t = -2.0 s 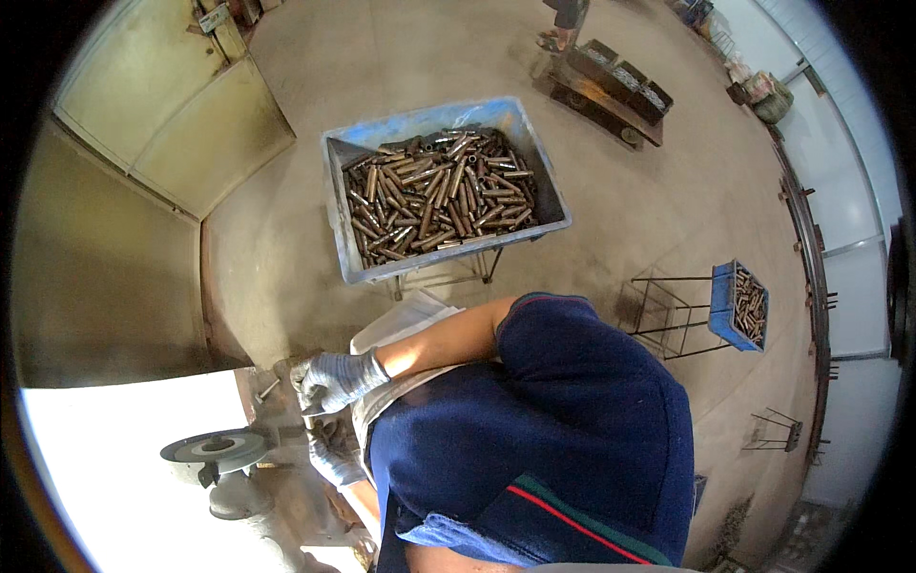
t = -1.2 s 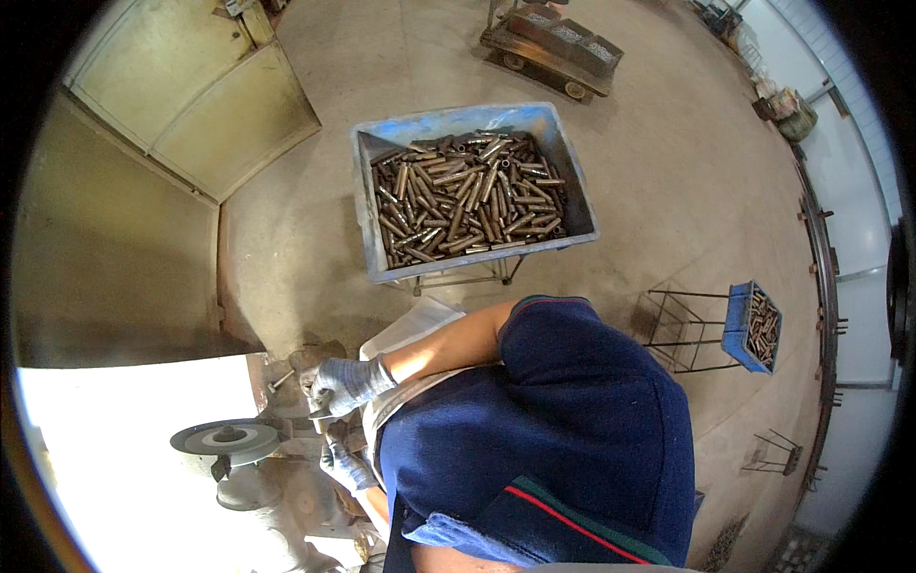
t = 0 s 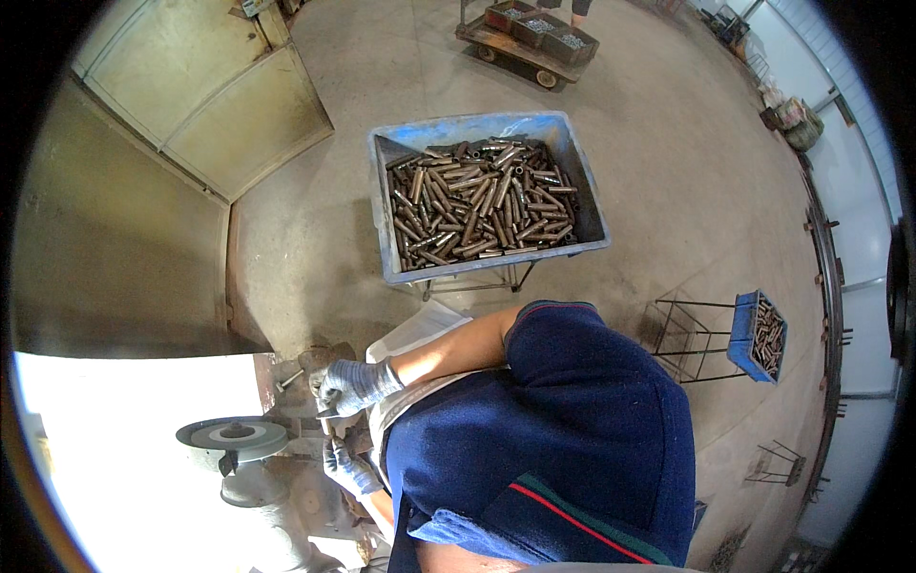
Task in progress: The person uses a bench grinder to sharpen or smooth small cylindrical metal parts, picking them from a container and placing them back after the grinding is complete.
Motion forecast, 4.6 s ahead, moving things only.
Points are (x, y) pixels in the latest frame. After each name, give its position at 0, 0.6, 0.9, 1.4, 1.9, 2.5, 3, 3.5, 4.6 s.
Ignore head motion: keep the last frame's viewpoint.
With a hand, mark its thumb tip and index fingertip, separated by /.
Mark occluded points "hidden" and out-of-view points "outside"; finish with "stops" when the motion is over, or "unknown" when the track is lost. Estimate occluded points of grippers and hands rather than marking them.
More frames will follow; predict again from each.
left hand: (338, 439)/(334, 431) (335, 442)/(337, 436) (330, 440)/(338, 437) (329, 436)/(335, 429) (326, 434)/(327, 429) (319, 442)/(318, 436) (322, 444)/(324, 438) (324, 448)/(325, 443) (320, 445)/(315, 441)
right hand: (325, 416)/(333, 406) (326, 415)/(332, 406) (325, 413)/(331, 404) (324, 408)/(332, 399) (325, 404)/(334, 398) (326, 411)/(337, 405) (325, 417)/(338, 407) (331, 425)/(333, 419) (322, 406)/(315, 411)

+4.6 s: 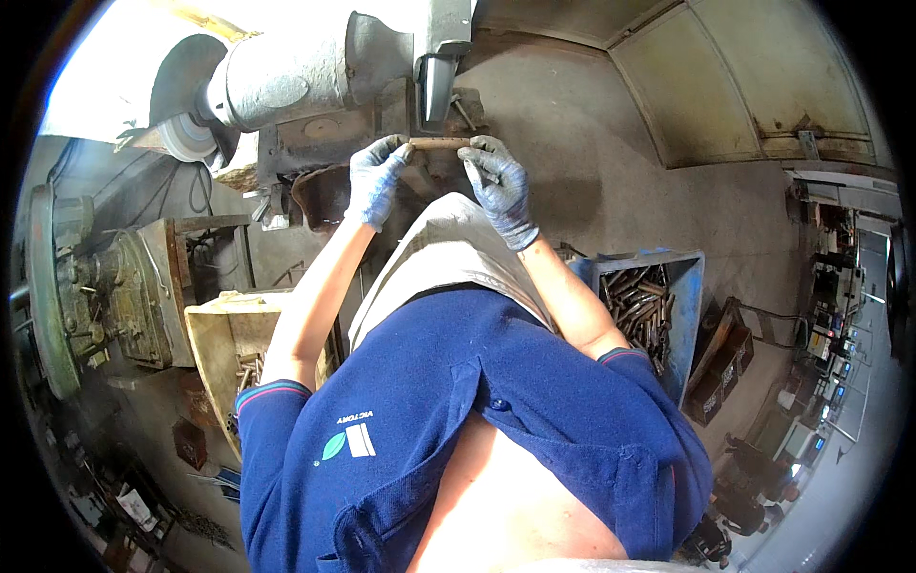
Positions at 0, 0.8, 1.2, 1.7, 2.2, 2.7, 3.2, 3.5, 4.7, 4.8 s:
cylindrical metal tube with small holes: (439, 142) (453, 126) (417, 128) (430, 127) (422, 142) (428, 149) (433, 135) (443, 130) (452, 125) (443, 127)
left hand: (408, 149)/(410, 142) (425, 130)/(430, 126) (396, 131)/(398, 129) (405, 131)/(407, 131) (391, 151)/(395, 145) (393, 139)/(397, 143) (403, 142)/(405, 137) (419, 136)/(422, 130) (425, 128)/(427, 132) (417, 128)/(420, 130)
right hand: (467, 163)/(461, 153) (472, 140)/(470, 136) (441, 138)/(440, 137) (452, 132)/(449, 144) (451, 172)/(449, 153) (445, 196)/(453, 162) (463, 156)/(456, 145) (470, 145)/(466, 142) (475, 133)/(475, 153) (466, 131)/(467, 151)

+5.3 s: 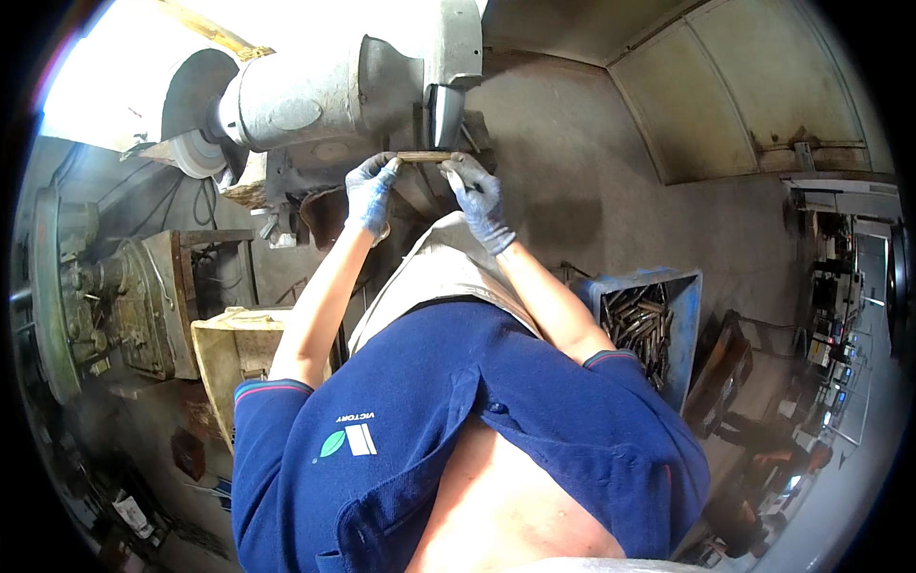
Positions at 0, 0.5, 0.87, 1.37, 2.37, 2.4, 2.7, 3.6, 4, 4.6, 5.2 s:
cylindrical metal tube with small holes: (425, 156) (444, 174) (441, 166) (442, 153) (638, 318) (647, 334) (645, 347) hidden hidden hidden hidden
cylindrical metal tube with small holes: hidden hidden hidden hidden hidden hidden hidden hidden hidden (275, 348) (410, 220)
left hand: (398, 162)/(399, 158) (409, 186)/(413, 176) (409, 179)/(412, 171) (421, 155)/(425, 154) (430, 229)/(432, 225) (429, 229)/(431, 226) (417, 225)/(419, 224) (296, 368)/(295, 361) (312, 321)/(305, 326) (264, 349)/(268, 345) (376, 225)/(386, 220)
right hand: (447, 174)/(445, 165) (470, 213)/(471, 187) (467, 200)/(466, 179) (466, 165)/(465, 162) (635, 336)/(635, 327) (640, 351)/(641, 343) (637, 343)/(639, 353) (472, 233)/(468, 230) (483, 242)/(483, 239) (492, 249)/(490, 242) (430, 249)/(426, 228)

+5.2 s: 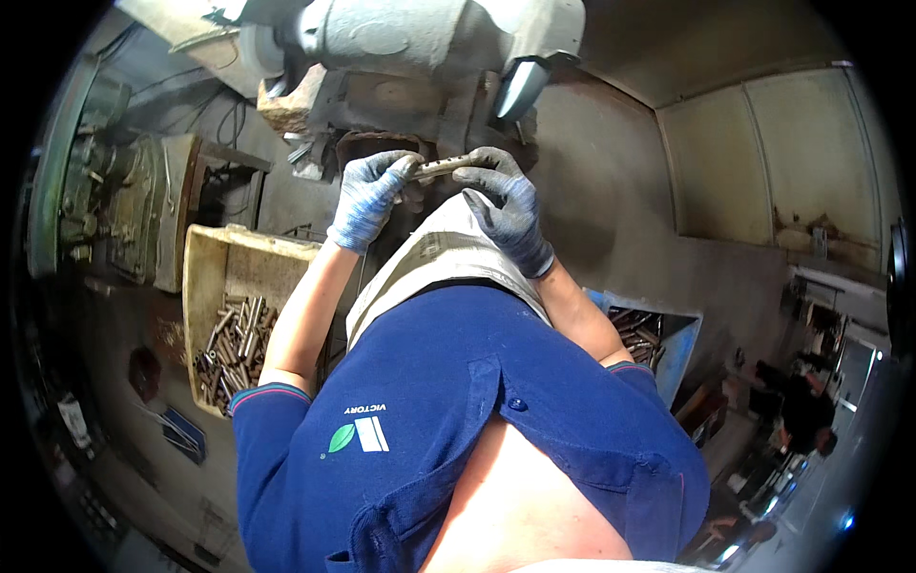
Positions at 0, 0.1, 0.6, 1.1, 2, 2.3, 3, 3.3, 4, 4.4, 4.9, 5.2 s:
cylindrical metal tube with small holes: (445, 165) (462, 165) (501, 143) (516, 135) (512, 132) (480, 122) (493, 135) (498, 140) (504, 146) (499, 141) (503, 136) (481, 132)
left hand: (411, 161)/(420, 161) (429, 157)/(436, 157) (469, 142)/(471, 135) (496, 132)/(498, 129) (487, 128)/(488, 127) (461, 119)/(464, 117) (458, 140)/(461, 131) (460, 137)/(460, 130) (461, 145)/(462, 139) (466, 143)/(469, 136) (479, 133)/(484, 131) (465, 130)/(467, 130)
right hand: (458, 197)/(460, 174) (478, 191)/(480, 176) (518, 169)/(518, 158) (537, 155)/(537, 151) (531, 145)/(524, 156) (509, 136)/(501, 140) (510, 171)/(516, 151) (514, 168)/(517, 155) (517, 170)/(514, 165) (525, 166)/(520, 156) (526, 156)/(522, 153) (517, 152)/(506, 150)

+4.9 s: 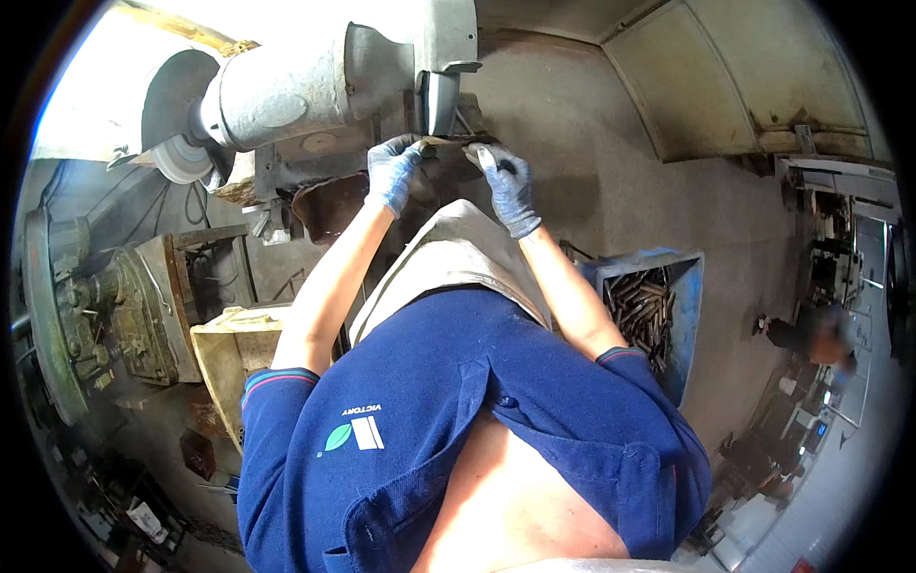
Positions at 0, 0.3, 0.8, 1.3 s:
cylindrical metal tube with small holes: (448, 140) (427, 142) (422, 140) (423, 166)
left hand: (424, 145)/(428, 141) (411, 144)/(412, 144) (398, 143)/(402, 142) (393, 156)/(396, 163)
right hand: (477, 154)/(472, 151) (467, 152)/(457, 152) (457, 145)/(450, 155) (451, 197)/(446, 175)

